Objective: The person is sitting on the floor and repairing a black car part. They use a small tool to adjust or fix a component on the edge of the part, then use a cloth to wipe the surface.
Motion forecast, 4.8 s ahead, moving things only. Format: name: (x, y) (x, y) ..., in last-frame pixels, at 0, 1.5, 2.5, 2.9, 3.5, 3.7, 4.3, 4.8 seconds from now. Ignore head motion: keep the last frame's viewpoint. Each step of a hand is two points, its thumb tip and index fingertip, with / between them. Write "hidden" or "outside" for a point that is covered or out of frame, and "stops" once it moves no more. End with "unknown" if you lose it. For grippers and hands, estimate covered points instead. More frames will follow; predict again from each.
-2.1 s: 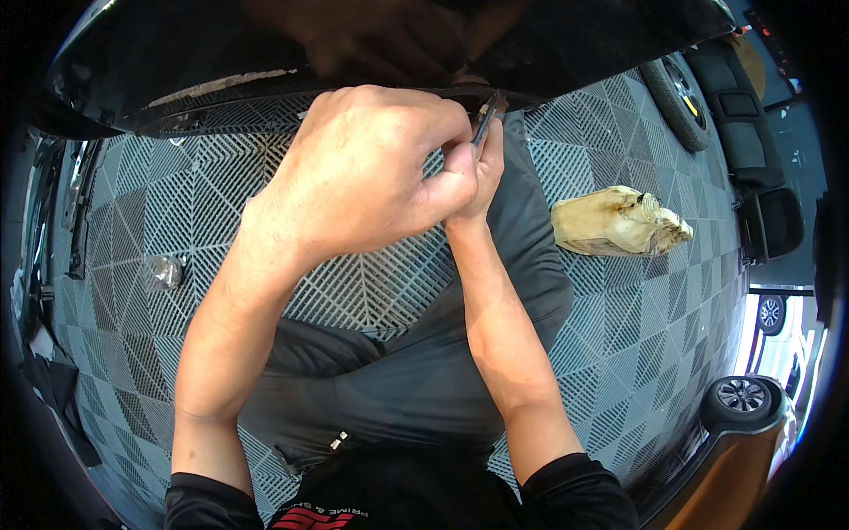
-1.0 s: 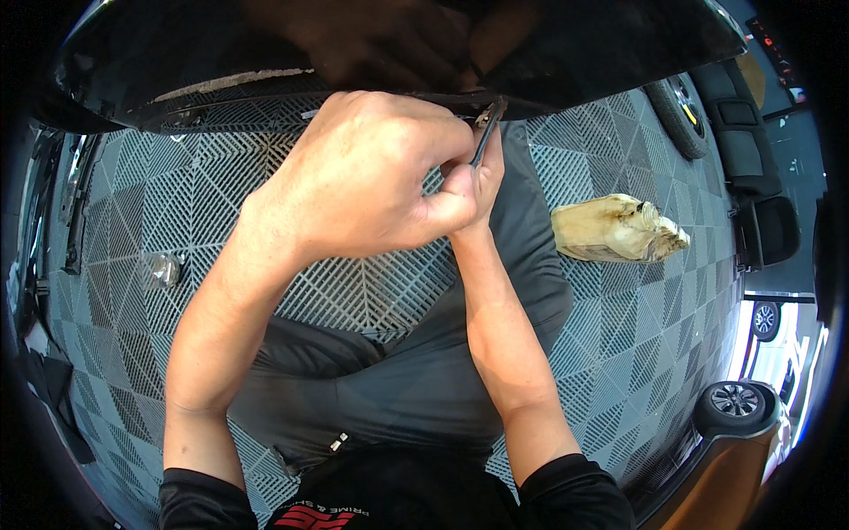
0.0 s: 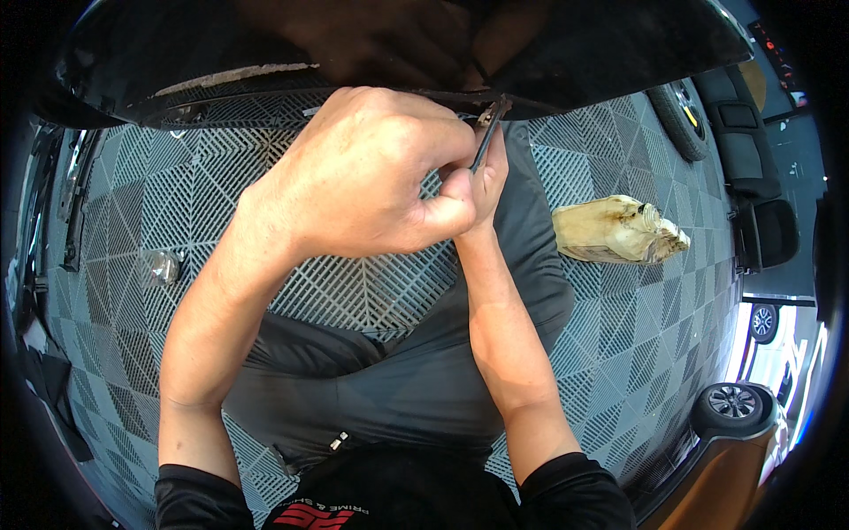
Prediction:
small metal utility knife: (486, 118) (477, 115) (448, 125) (454, 118) (474, 115) stops
thin black trim strip: (484, 143) (470, 144) (440, 137) (452, 134) (456, 138) (452, 136) stops
left hand: (454, 177)/(433, 172) (436, 182)/(413, 175) (421, 158)/(406, 153) (433, 150)/(433, 125) (406, 169)/(420, 153) (398, 169)/(422, 154) (393, 171)/(403, 156) (393, 174)/(400, 157)
right hand: (480, 130)/(454, 109) (473, 126)/(445, 125) (431, 133)/(432, 129) (443, 129)/(437, 118) (471, 123)/(447, 111) (462, 119)/(446, 112) (463, 116)/(450, 104) (466, 120)/(452, 107)

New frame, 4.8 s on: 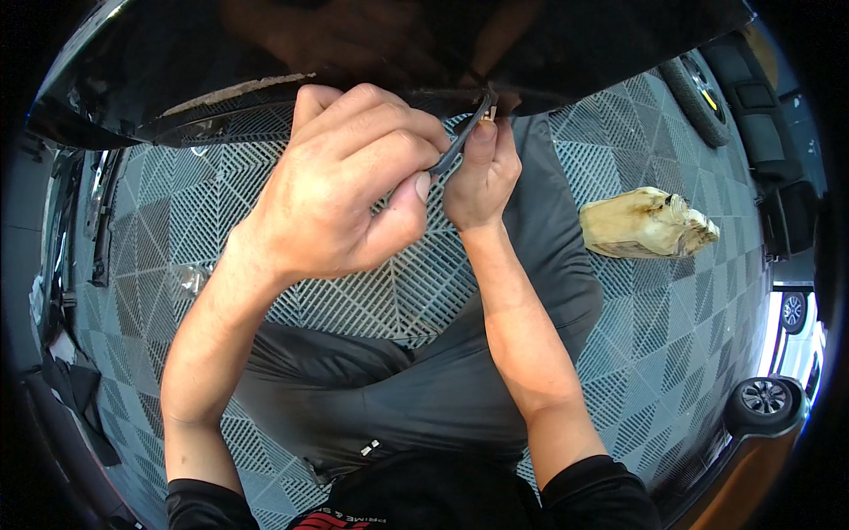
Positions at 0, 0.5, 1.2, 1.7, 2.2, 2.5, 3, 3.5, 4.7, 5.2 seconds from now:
small metal utility knife: (490, 113) (490, 112) (489, 112) (488, 112) (488, 114) (490, 116) (478, 115) stops
thin black trim strip: (460, 140) (457, 142) (453, 144) (450, 145) (448, 149) (446, 152) (443, 152) (439, 157) (429, 160) (428, 161)
left hand: (407, 179)/(413, 163) (403, 179)/(420, 165) (399, 187)/(404, 170) (394, 188)/(400, 172) (389, 193)/(395, 176) (389, 194)/(396, 173) (385, 197)/(392, 177) (380, 201)/(390, 181) (371, 205)/(383, 182) (367, 207)/(383, 183)
right hand: (480, 120)/(466, 107) (481, 118)/(464, 115) (481, 117)/(465, 124) (478, 117)/(464, 120) (475, 117)/(462, 108) (474, 119)/(460, 119) (473, 122)/(457, 126) (468, 121)/(449, 129) (467, 124)/(450, 138) (466, 128)/(445, 139)

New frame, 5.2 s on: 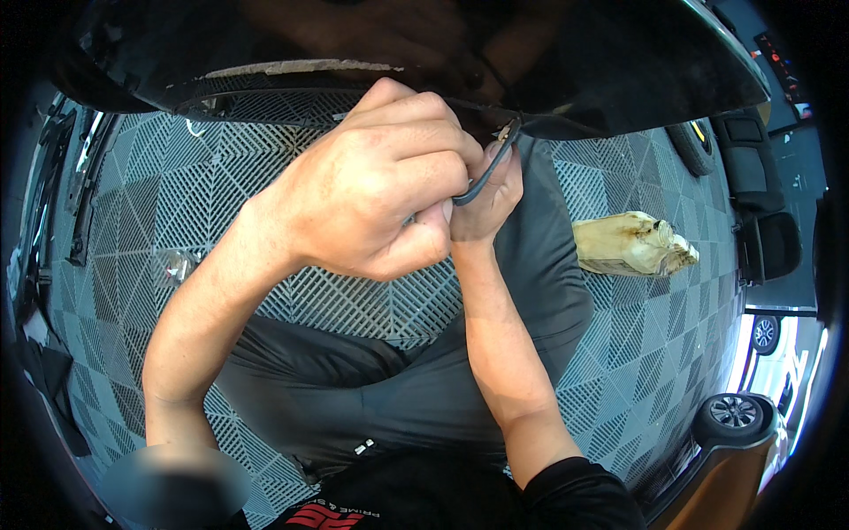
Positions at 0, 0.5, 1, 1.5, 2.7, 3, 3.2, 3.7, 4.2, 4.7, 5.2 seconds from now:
small metal utility knife: (504, 132) (500, 133) (493, 135) (488, 135) (479, 133) (478, 133) stops
thin black trim strip: (486, 175) (482, 182) (463, 180) (448, 178) (430, 185) (428, 186) (424, 186) (419, 179) stops
left hand: (421, 210)/(439, 188) (417, 211)/(434, 190) (395, 216)/(406, 191) (373, 214)/(385, 189) (352, 220)/(361, 195) (350, 221)/(357, 199) (346, 220)/(354, 198) (335, 214)/(348, 191) stops
right hand: (501, 145)/(471, 151) (487, 142)/(467, 143) (493, 144)/(465, 149) (491, 147)/(460, 142) (482, 145)/(450, 155) (478, 146)/(449, 152) (478, 146)/(447, 150) (474, 141)/(446, 151) (475, 138)/(445, 151) stops

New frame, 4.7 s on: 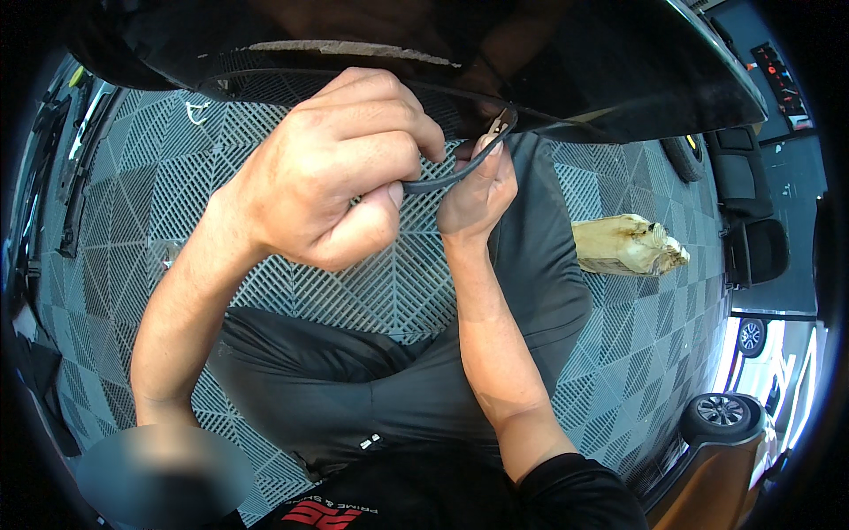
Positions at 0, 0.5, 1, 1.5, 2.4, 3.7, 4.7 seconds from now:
small metal utility knife: (497, 126) (501, 128) (505, 126) (502, 128) (493, 127) (480, 141) (478, 146)
thin black trim strip: (458, 175) (460, 175) (460, 176) (461, 177) (459, 178) (450, 149) (426, 144)
left hand: (373, 196)/(386, 178) (376, 197)/(390, 177) (383, 198)/(396, 173) (381, 197)/(392, 177) (374, 197)/(385, 176) (472, 160)/(450, 140) (454, 151)/(434, 133)
right hand: (499, 137)/(459, 152) (492, 136)/(458, 148) (496, 136)/(462, 148) (495, 137)/(461, 148) (488, 139)/(450, 155) (465, 153)/(445, 161) (468, 158)/(444, 166)

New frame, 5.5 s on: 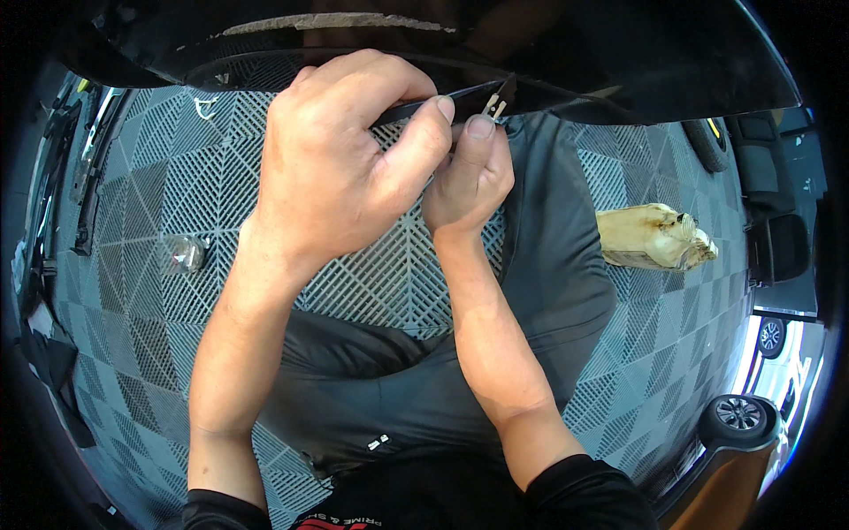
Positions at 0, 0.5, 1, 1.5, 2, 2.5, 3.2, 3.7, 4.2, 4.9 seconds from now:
small metal utility knife: (494, 106) (490, 100) (488, 97) (485, 96) (480, 94) (473, 96) (460, 91) (449, 90) (438, 88) (419, 83)
thin black trim strip: (424, 103) (410, 100) (404, 103) (396, 107) (384, 110) (393, 102) (360, 111) (331, 128) (306, 141) (295, 173)
left hand: (436, 108)/(425, 93) (427, 102)/(414, 91) (418, 108)/(406, 95) (403, 110)/(400, 99) (394, 116)/(388, 105) (369, 117)/(367, 107) (339, 134)/(327, 124) (314, 147)/(302, 139) (286, 163)/(279, 151) (275, 203)/(267, 187)
right hand: (476, 117)/(446, 136) (474, 111)/(442, 129) (472, 110)/(440, 127) (468, 108)/(439, 127) (465, 106)/(436, 134) (459, 107)/(430, 134) (440, 102)/(417, 133) (427, 100)/(406, 131) (417, 99)/(396, 132) (401, 96)/(382, 127)

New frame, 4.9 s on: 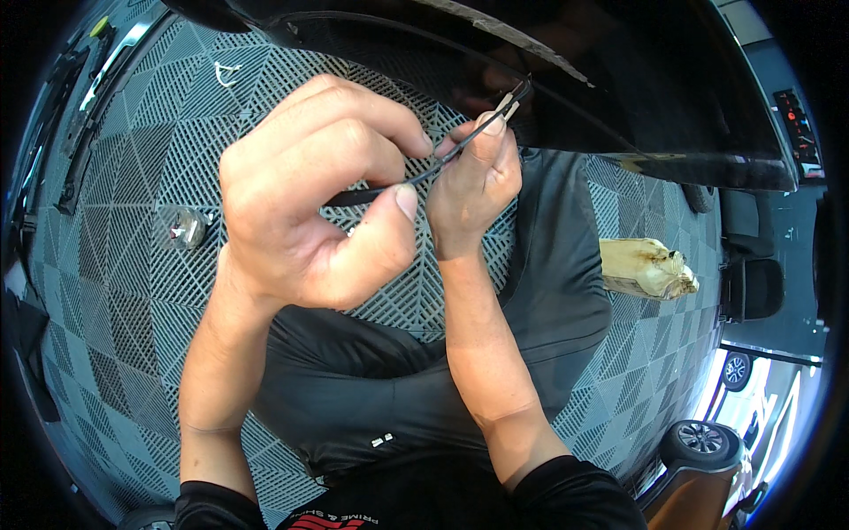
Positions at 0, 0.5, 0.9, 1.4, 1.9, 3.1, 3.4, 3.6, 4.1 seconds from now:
small metal utility knife: (507, 106) (501, 101) (497, 99) (488, 95) (478, 89) (450, 71) (438, 68) (432, 64) (424, 57)
thin black trim strip: (430, 171) (433, 185) (428, 192) (412, 196) (412, 206) (344, 175) (326, 180) (319, 179) (277, 185)
left hand: (401, 197)/(388, 177) (393, 233)/(380, 205) (379, 258)/(371, 227) (355, 267)/(345, 240) (350, 292)/(340, 265) (290, 363)/(299, 325) (279, 366)/(289, 328) (274, 371)/(283, 335) (251, 388)/(262, 351)
right hand: (494, 115)/(455, 136) (483, 112)/(446, 141) (480, 108)/(443, 132) (470, 106)/(435, 122) (456, 96)/(423, 127) (425, 80)/(399, 116) (417, 76)/(389, 113) (410, 76)/(383, 109) (397, 73)/(376, 107)

